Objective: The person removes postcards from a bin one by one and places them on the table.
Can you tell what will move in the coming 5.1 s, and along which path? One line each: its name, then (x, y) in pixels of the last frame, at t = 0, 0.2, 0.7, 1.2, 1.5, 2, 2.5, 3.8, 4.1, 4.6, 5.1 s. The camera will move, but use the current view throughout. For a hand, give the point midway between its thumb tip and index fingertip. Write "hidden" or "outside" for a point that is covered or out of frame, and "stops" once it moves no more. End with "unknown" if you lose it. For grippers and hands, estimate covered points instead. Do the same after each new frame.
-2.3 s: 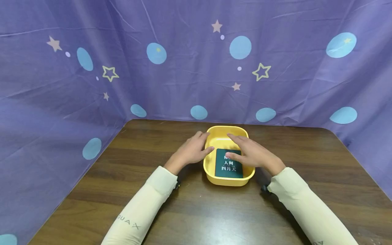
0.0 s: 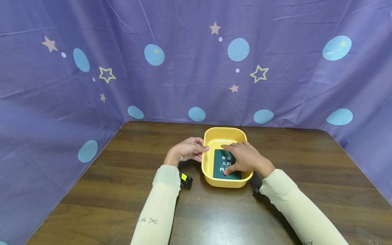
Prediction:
dark green postcard with large white characters: (227, 164) (229, 161) (228, 164) (229, 159) (230, 154) (245, 142) (267, 138) (268, 163) (268, 164) (265, 166) (265, 166)
right hand: (218, 160) (219, 157) (219, 160) (220, 151) (226, 138) (246, 121) (271, 115) (260, 149) (258, 150) (253, 143) (238, 134)

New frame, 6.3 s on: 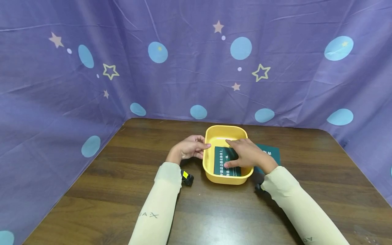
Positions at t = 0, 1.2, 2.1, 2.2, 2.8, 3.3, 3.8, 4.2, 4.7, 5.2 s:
dark green postcard with two long text lines: (226, 161) (226, 160) (230, 151) (231, 149) (247, 130) (270, 121) (275, 131) (274, 140) (269, 152) (267, 158)
right hand: (221, 152) (221, 155) (232, 134) (234, 133) (257, 115) (282, 107) (285, 116) (281, 123) (270, 132) (261, 148)

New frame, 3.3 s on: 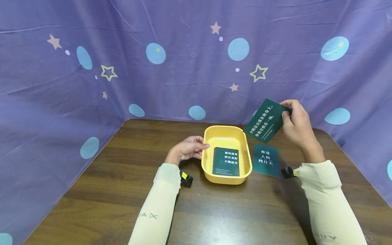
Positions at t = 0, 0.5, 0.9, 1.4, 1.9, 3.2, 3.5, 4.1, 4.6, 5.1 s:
dark green postcard with two long text lines: (267, 121) (273, 131) (271, 139) (267, 152) (264, 157) stops
right hand: (280, 107) (282, 116) (279, 123) (268, 132) (259, 147) (252, 139) (245, 136) (229, 138) (220, 146) (219, 156)

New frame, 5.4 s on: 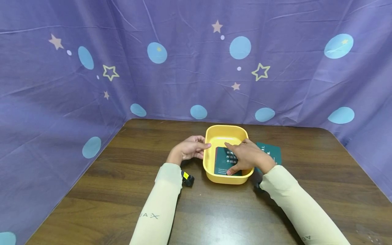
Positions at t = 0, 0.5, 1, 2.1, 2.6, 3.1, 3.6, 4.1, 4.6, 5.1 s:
dark green postcard with three short text lines: (228, 161) (228, 161) (227, 159) (228, 155) (230, 146) (241, 137) (261, 128) (272, 132) (274, 143) (271, 154)
right hand: (221, 158) (220, 157) (220, 154) (225, 136) (232, 127) (246, 118) (268, 109) (280, 113) (277, 126) (265, 136)

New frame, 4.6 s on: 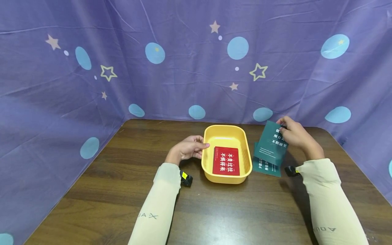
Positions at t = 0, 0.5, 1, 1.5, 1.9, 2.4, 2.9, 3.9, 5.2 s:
dark green postcard with three short text lines: (272, 143) (267, 153) (265, 157) stops
right hand: (275, 126) (263, 136) (258, 146) (258, 148) (258, 148) (258, 149) (257, 145) (230, 134) (219, 155)

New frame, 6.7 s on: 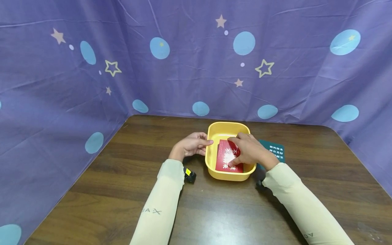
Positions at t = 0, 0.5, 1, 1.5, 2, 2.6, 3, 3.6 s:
red postcard with white characters: (230, 156) (230, 154) (232, 151) (234, 147) (245, 134) (276, 124) (283, 132) (279, 146)
right hand: (223, 152) (224, 148) (228, 139) (234, 132) (250, 119) (287, 107) (291, 114) (281, 130)

